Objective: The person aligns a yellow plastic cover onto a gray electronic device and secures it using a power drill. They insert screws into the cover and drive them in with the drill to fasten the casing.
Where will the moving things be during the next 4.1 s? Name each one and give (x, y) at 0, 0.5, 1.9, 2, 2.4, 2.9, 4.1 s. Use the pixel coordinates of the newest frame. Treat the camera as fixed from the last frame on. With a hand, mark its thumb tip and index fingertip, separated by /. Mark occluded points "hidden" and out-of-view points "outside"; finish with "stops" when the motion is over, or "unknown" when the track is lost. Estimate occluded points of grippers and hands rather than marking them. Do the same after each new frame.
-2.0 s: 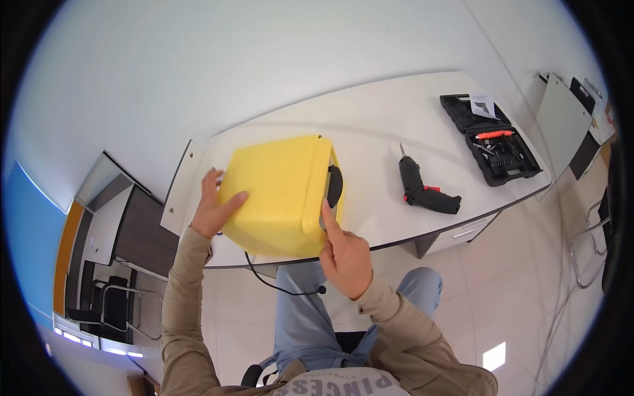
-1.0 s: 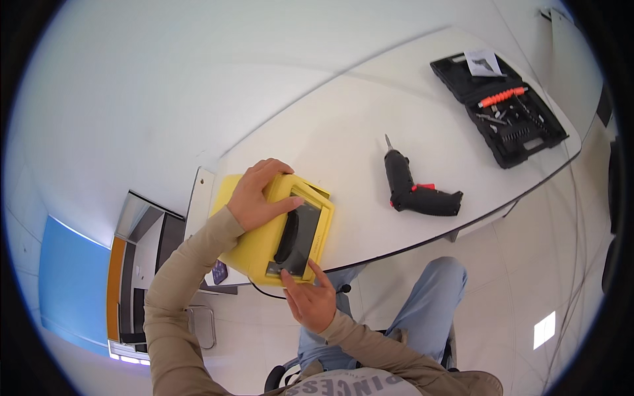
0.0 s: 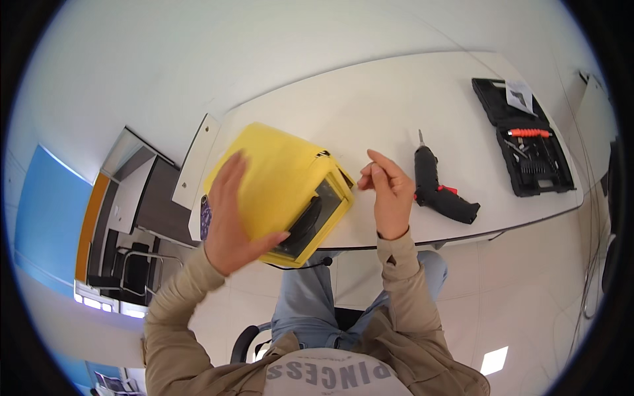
mini oven with yellow cover: (279, 193) (293, 186) (275, 206) (277, 205) (282, 199) (281, 198) (274, 211)
small metal screw: hidden hidden hidden hidden (370, 186) hidden (367, 166)
left hand: (284, 232)/(246, 160) (311, 261)/(276, 239) (267, 255)/(261, 243) (269, 254)/(260, 241) (267, 253)/(259, 238) (260, 252)/(259, 237) (243, 261)/(250, 244)
right hand: (375, 166)/(367, 152) (362, 171)/(355, 164) (344, 251)/(338, 231) (347, 249)/(340, 228) (373, 185)/(375, 180) (379, 159)/(381, 156) (320, 267)/(338, 237)

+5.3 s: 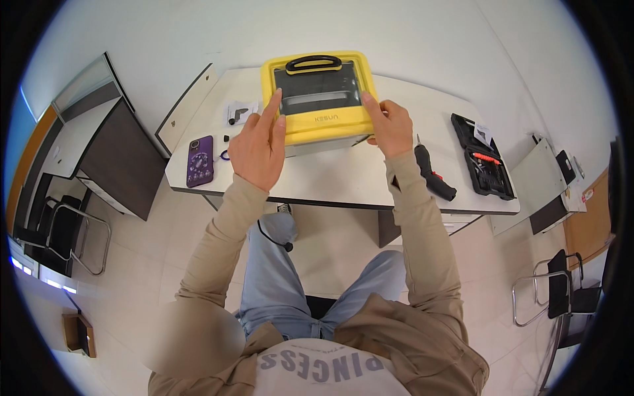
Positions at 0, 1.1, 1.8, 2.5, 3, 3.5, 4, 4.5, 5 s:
mini oven with yellow cover: (319, 103) (322, 94) (318, 101) (361, 157) (335, 155) (346, 157) (336, 159) (329, 157) (332, 155)
left hand: (281, 118)/(274, 94) (302, 108)/(292, 59) (327, 132)/(313, 82) (362, 230)/(373, 223) (350, 239)/(338, 205) (285, 138)/(293, 133) (272, 156)/(277, 142) (269, 172)/(270, 150) (297, 190)/(290, 114)
right hand: (362, 95)/(372, 119) (367, 58)/(367, 58) (396, 82)/(389, 74) (403, 198)/(419, 177) unknown

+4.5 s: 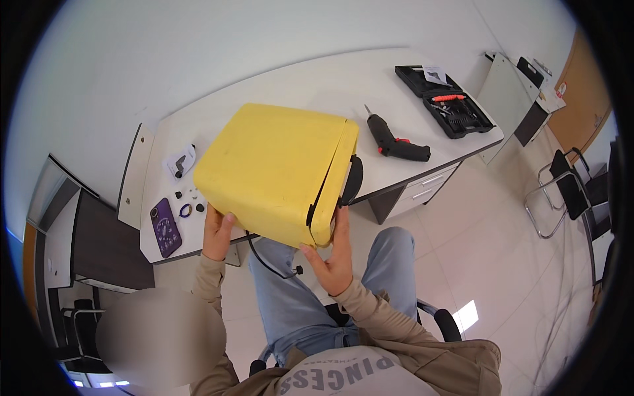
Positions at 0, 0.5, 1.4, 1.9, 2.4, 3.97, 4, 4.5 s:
mini oven with yellow cover: (279, 172) (278, 173) (276, 167) (275, 160) (255, 122) (256, 145) (256, 145) (260, 142)
left hand: (229, 212)/(223, 188) (259, 223)/(215, 152) (267, 213)/(203, 179) (262, 198)/(200, 163) (225, 161)/(195, 130) (249, 172)/(216, 136) (250, 173)/(217, 136) (261, 172)/(228, 141)
right hand: (303, 246)/(339, 204) (302, 247)/(340, 206) (307, 231)/(335, 198) (320, 205)/(344, 170) (305, 133)/(327, 105) (314, 120)/(313, 89) (315, 120)/(313, 89) (325, 109)/(320, 83)

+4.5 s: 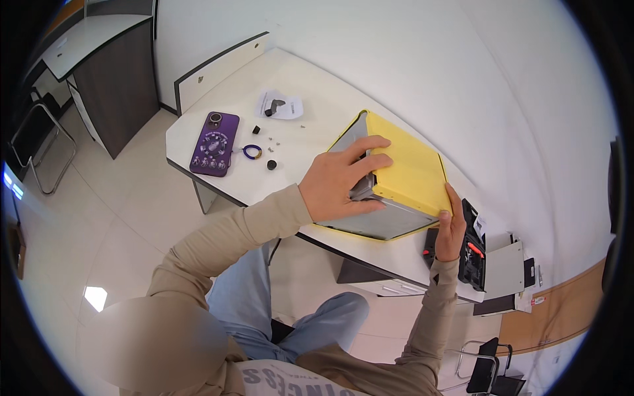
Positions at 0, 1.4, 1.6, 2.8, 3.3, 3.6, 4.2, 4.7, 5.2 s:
mini oven with yellow cover: (388, 180) (388, 176) (391, 178) (396, 181) (393, 180) (396, 183) (401, 185) stops
left hand: (377, 205)/(388, 163) (371, 195)/(374, 159) (383, 193)/(381, 151) (379, 194)/(373, 166) (372, 193)/(372, 166) (367, 186)/(366, 161) (359, 175)/(366, 157) (356, 172)/(363, 153) (361, 174)/(373, 158)
right hand: (444, 207)/(449, 183) (419, 211)/(447, 180) (419, 210)/(447, 181) (418, 212)/(445, 185) (418, 207)/(448, 188) (411, 202)/(441, 186) (427, 195)/(439, 182) (424, 196)/(430, 190) (430, 196)/(440, 188)

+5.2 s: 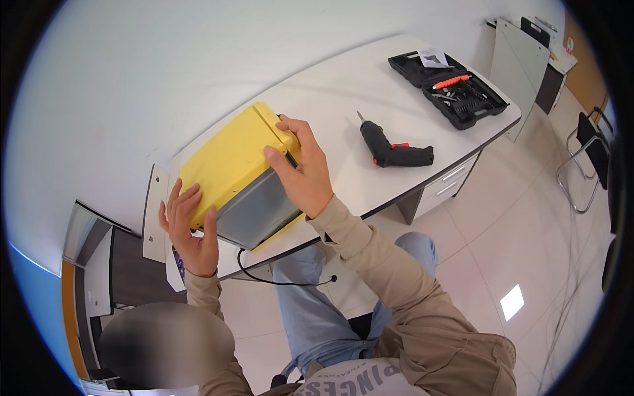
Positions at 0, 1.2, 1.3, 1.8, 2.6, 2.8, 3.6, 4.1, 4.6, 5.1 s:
mini oven with yellow cover: (243, 176) (257, 174) (257, 174) (260, 174) (258, 174) (258, 174) (252, 173) (238, 183) stops
left hand: (210, 210)/(202, 196) (260, 170)/(254, 148) (259, 170)/(254, 147) (257, 166)/(252, 145) (255, 165)/(251, 141) (251, 163)/(249, 138) (259, 161)/(257, 140) (252, 184)/(235, 159) (213, 221)/(184, 184) (219, 220)/(197, 193)
right hand: (269, 150)/(280, 125) (309, 139)/(296, 143) (309, 145)/(298, 148) (291, 174)/(300, 152) (284, 176)/(297, 150) (284, 175)/(298, 150) (289, 176)/(303, 148) (267, 163)/(261, 137) (269, 161)/(266, 134) (273, 157)/(269, 125)

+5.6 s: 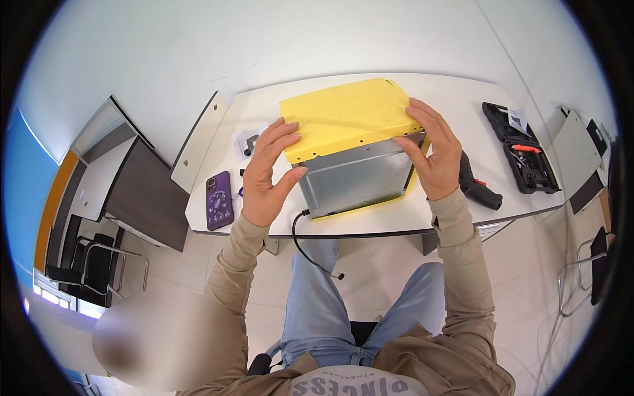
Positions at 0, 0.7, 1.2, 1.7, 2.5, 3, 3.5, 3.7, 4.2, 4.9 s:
mini oven with yellow cover: (353, 145) (351, 143) (345, 141) (345, 142) (345, 143) (347, 143) (340, 141) (339, 140) (340, 143) (345, 143)
left hand: (305, 172)/(299, 138) (305, 167)/(276, 121) (308, 172)/(305, 156) (308, 172)/(303, 161) (312, 178)/(289, 131) (304, 184)/(271, 107) (325, 180)/(277, 103) (329, 176)/(278, 101) (328, 172)/(275, 100) (321, 175)/(294, 108)
right hand: (395, 140)/(410, 109) (393, 139)/(416, 103) (374, 149)/(397, 116) (358, 160)/(375, 145) (366, 162)/(374, 151) (375, 170)/(377, 150) (392, 169)/(388, 146) (393, 168)/(388, 143) (391, 173)/(384, 143) (375, 159)/(388, 119)

